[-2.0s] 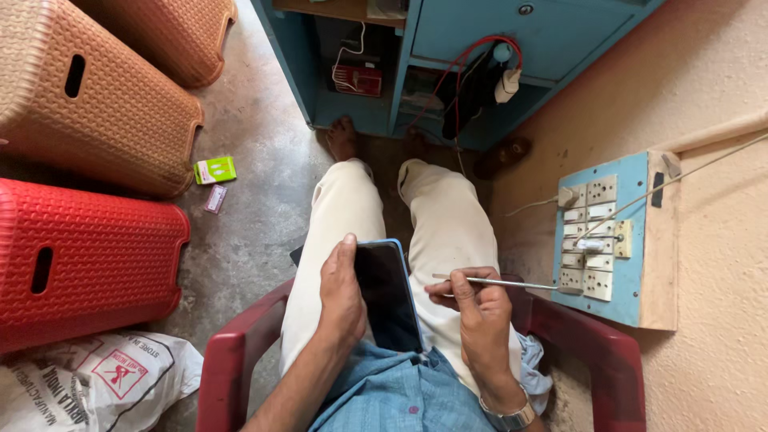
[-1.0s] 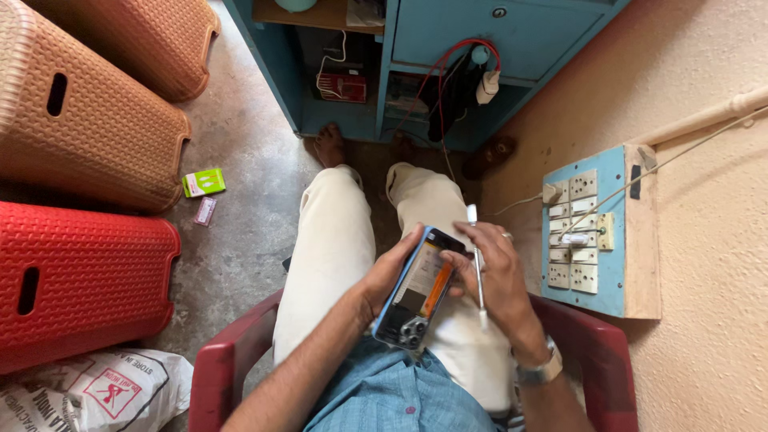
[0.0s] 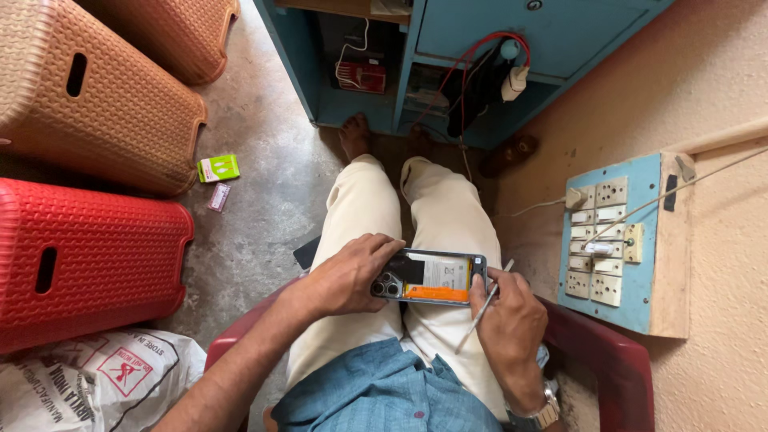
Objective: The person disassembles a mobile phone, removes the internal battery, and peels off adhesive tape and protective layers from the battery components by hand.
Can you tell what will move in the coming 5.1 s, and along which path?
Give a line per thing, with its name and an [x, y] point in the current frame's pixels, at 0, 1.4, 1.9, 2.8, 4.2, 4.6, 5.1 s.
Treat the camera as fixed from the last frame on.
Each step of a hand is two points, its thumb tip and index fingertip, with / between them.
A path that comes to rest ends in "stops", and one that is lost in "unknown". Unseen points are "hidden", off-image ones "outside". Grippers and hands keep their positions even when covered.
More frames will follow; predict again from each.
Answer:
thin metal pry tool: [485, 306] [465, 304] [454, 307] [447, 312] [464, 314] [466, 314] [452, 317]
phone camera lens cover: [386, 286] [413, 247] [404, 243] [402, 240] [423, 233] [415, 235] [404, 234]
left hand: [381, 303]/[401, 239] [376, 230]/[420, 206] [369, 225]/[424, 208] [371, 233]/[433, 223] [422, 277]/[437, 235] [406, 252]/[430, 230] [381, 246]/[432, 220]
right hand: [476, 280]/[488, 273] [426, 301]/[468, 256] [417, 305]/[459, 261] [410, 313]/[456, 267] [429, 310]/[447, 264] [430, 308]/[448, 263] [410, 314]/[457, 261]

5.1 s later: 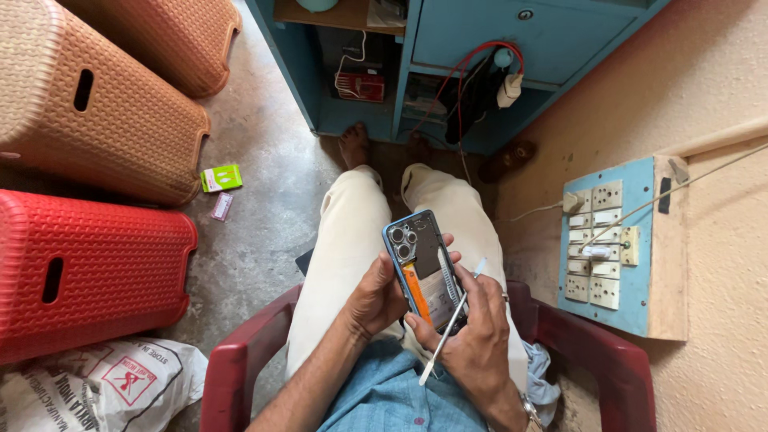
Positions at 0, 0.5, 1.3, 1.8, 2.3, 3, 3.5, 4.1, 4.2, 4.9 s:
blue smartphone with exposed battery: [425, 274] [423, 272] [425, 282] [428, 282] [432, 283] [435, 293] [429, 296] [431, 298] [432, 294] [425, 280]
thin metal pry tool: [452, 322] [448, 317] [462, 324] [474, 319] [480, 317] [461, 283] [452, 287] [516, 258] [537, 250] outside
phone camera lens cover: [403, 240] [402, 239] [407, 239] [411, 241] [415, 242] [425, 248] [426, 248] [467, 222] [485, 212] outside
left hand: [381, 252]/[431, 226] [377, 240]/[430, 225] [420, 289]/[439, 245] [423, 287]/[427, 239] [424, 286]/[415, 228] [428, 299]/[417, 230] [424, 302]/[422, 235] [424, 300]/[431, 234] [426, 299]/[429, 232] [410, 296]/[417, 235]
right hand: [411, 319]/[457, 266] [402, 321]/[461, 265] [450, 296]/[457, 267] [455, 294]/[458, 267] [455, 296]/[461, 270] [429, 271]/[433, 234] [430, 263]/[428, 240] [480, 214]/[471, 207] [498, 205]/[487, 198] outside

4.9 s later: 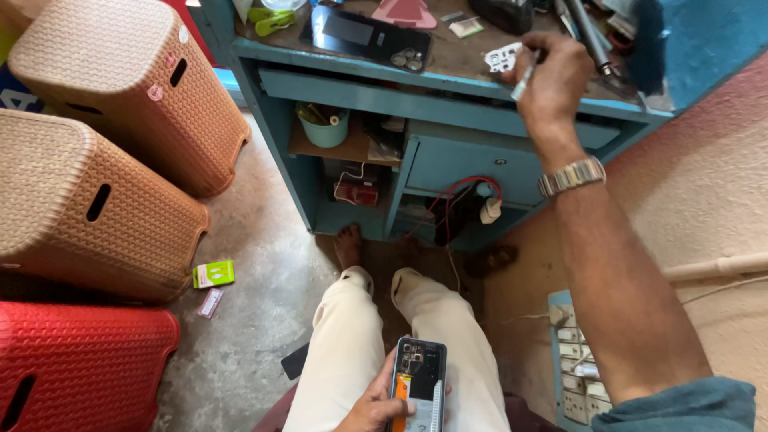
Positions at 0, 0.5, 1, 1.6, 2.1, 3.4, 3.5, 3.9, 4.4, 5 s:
thin metal pry tool: [526, 77] [520, 300] [481, 371] [478, 370] [475, 381] [502, 393] [474, 409] [455, 412] [442, 422] [453, 415]
left hand: [403, 410]/[409, 339] [410, 399]/[413, 329] [411, 404]/[412, 336] [406, 403]/[417, 342] [404, 404]/[416, 341] [402, 404]/[412, 333] [402, 402]/[409, 332] [389, 368]/[412, 333] [370, 347]/[407, 323] [397, 368]/[423, 355]
right hand: [523, 42]/[527, 38] [474, 309]/[468, 311] [436, 371]/[435, 361] [431, 368]/[434, 361] [428, 374]/[434, 365] [470, 371]/[464, 358] [448, 386]/[450, 372] [432, 393]/[442, 374] [432, 402]/[437, 372] [435, 401]/[442, 369]

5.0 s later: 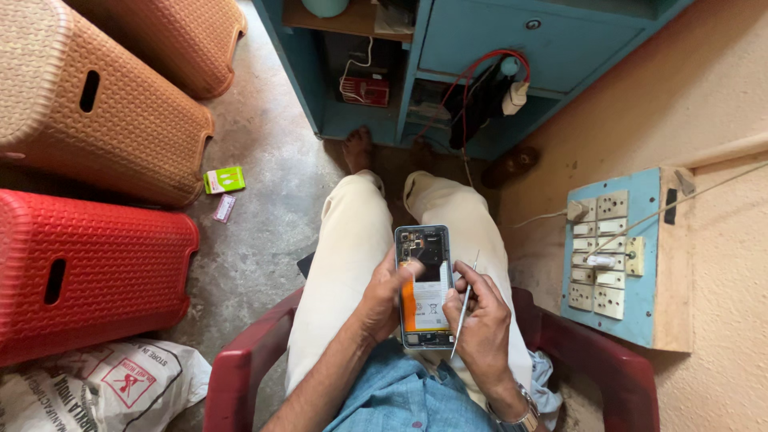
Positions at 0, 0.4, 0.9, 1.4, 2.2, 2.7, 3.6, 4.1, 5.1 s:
blue smartphone with exposed battery: [425, 288] [428, 290] [422, 288] [415, 310] [409, 331] [412, 345] [415, 359] [407, 341] [424, 308]
thin metal pry tool: [464, 305] [466, 306] [452, 317] [470, 344] [539, 269] [551, 320] [538, 325] [525, 306] [536, 307]
left hand: [409, 259]/[436, 250] [434, 277]/[424, 241] [436, 280]/[399, 227] [428, 299]/[419, 245] [407, 314]/[465, 308] [395, 326]/[452, 322] [394, 370]/[450, 326] [393, 329]/[434, 319] [439, 325]/[407, 249]
right hand: [447, 292]/[455, 263] [446, 288]/[453, 268] [437, 299]/[450, 274] [443, 316]/[438, 292] [534, 271]/[503, 280] [517, 316]/[514, 310] [516, 325]/[510, 318] [508, 305]/[500, 302] [496, 295]/[490, 291]

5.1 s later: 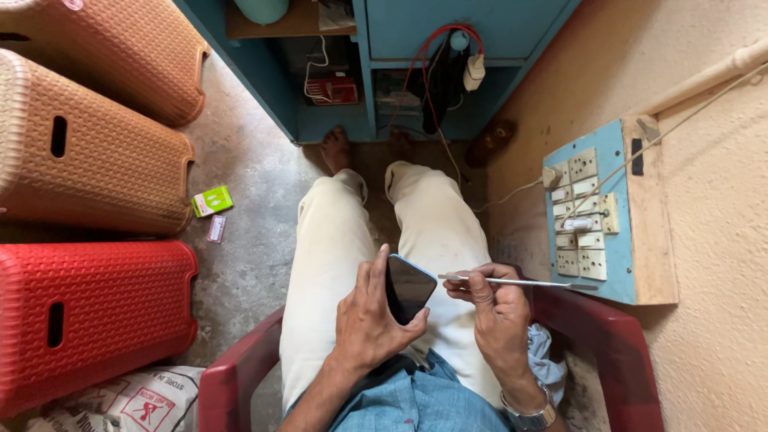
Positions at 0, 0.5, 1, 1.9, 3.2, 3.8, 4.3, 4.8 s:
blue smartphone with exposed battery: [406, 300] [406, 303] [407, 302] [408, 308] [414, 314] [416, 320] [378, 330] [379, 330]
thin metal pry tool: [516, 282] [515, 289] [516, 296] [512, 341] [493, 337] [491, 316] [487, 271] [419, 254]
left hand: [423, 314]/[380, 244] [422, 317]/[384, 246] [422, 317]/[385, 245] [422, 328]/[391, 250] [424, 338]/[400, 260] [428, 343]/[404, 269] [363, 305]/[412, 270] [360, 296]/[404, 267]
right hand: [475, 276]/[470, 273] [473, 283]/[469, 281] [462, 288]/[464, 284] [451, 308]/[464, 300] [438, 299]/[447, 296] [435, 294]/[443, 290] [462, 270]/[449, 258] [403, 296]/[412, 274]

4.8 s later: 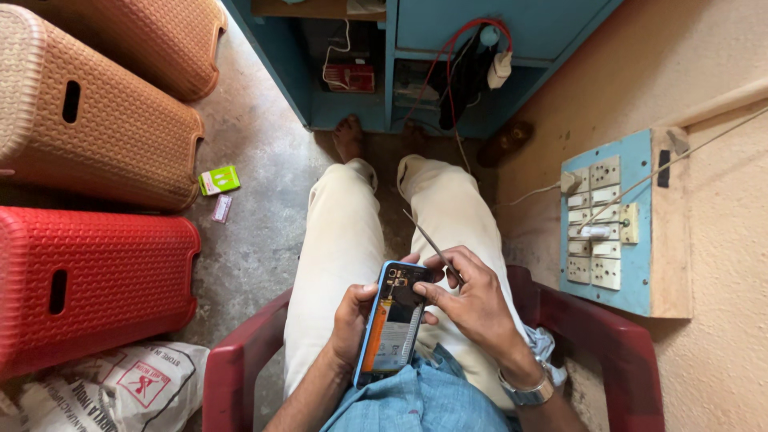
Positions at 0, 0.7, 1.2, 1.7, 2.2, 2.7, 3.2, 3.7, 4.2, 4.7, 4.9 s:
blue smartphone with exposed battery: [391, 322] [395, 328] [397, 324] [386, 326] [366, 298] [357, 293] [357, 298] [360, 302] stops
thin metal pry tool: [434, 247] [420, 251] [420, 250] [431, 250] [418, 290] [420, 295] [411, 297] [400, 289] [397, 282] stops
left hand: [374, 286]/[418, 260] [383, 289]/[422, 269] [385, 287]/[422, 270] [389, 307]/[402, 258] [364, 278]/[325, 237] [353, 284]/[330, 243] [348, 287]/[327, 249] [349, 289]/[330, 250] [352, 295]/[336, 253] [351, 293]/[334, 256] [347, 295]/[333, 270]
right hand: [417, 289]/[426, 267] [413, 322]/[438, 275] [415, 317]/[439, 272] [412, 306]/[433, 273] [397, 302]/[399, 297] [397, 312]/[407, 305] [393, 315]/[402, 306] [387, 312]/[401, 313] [379, 303]/[393, 307] [390, 286]/[382, 300] [390, 291]/[381, 300]

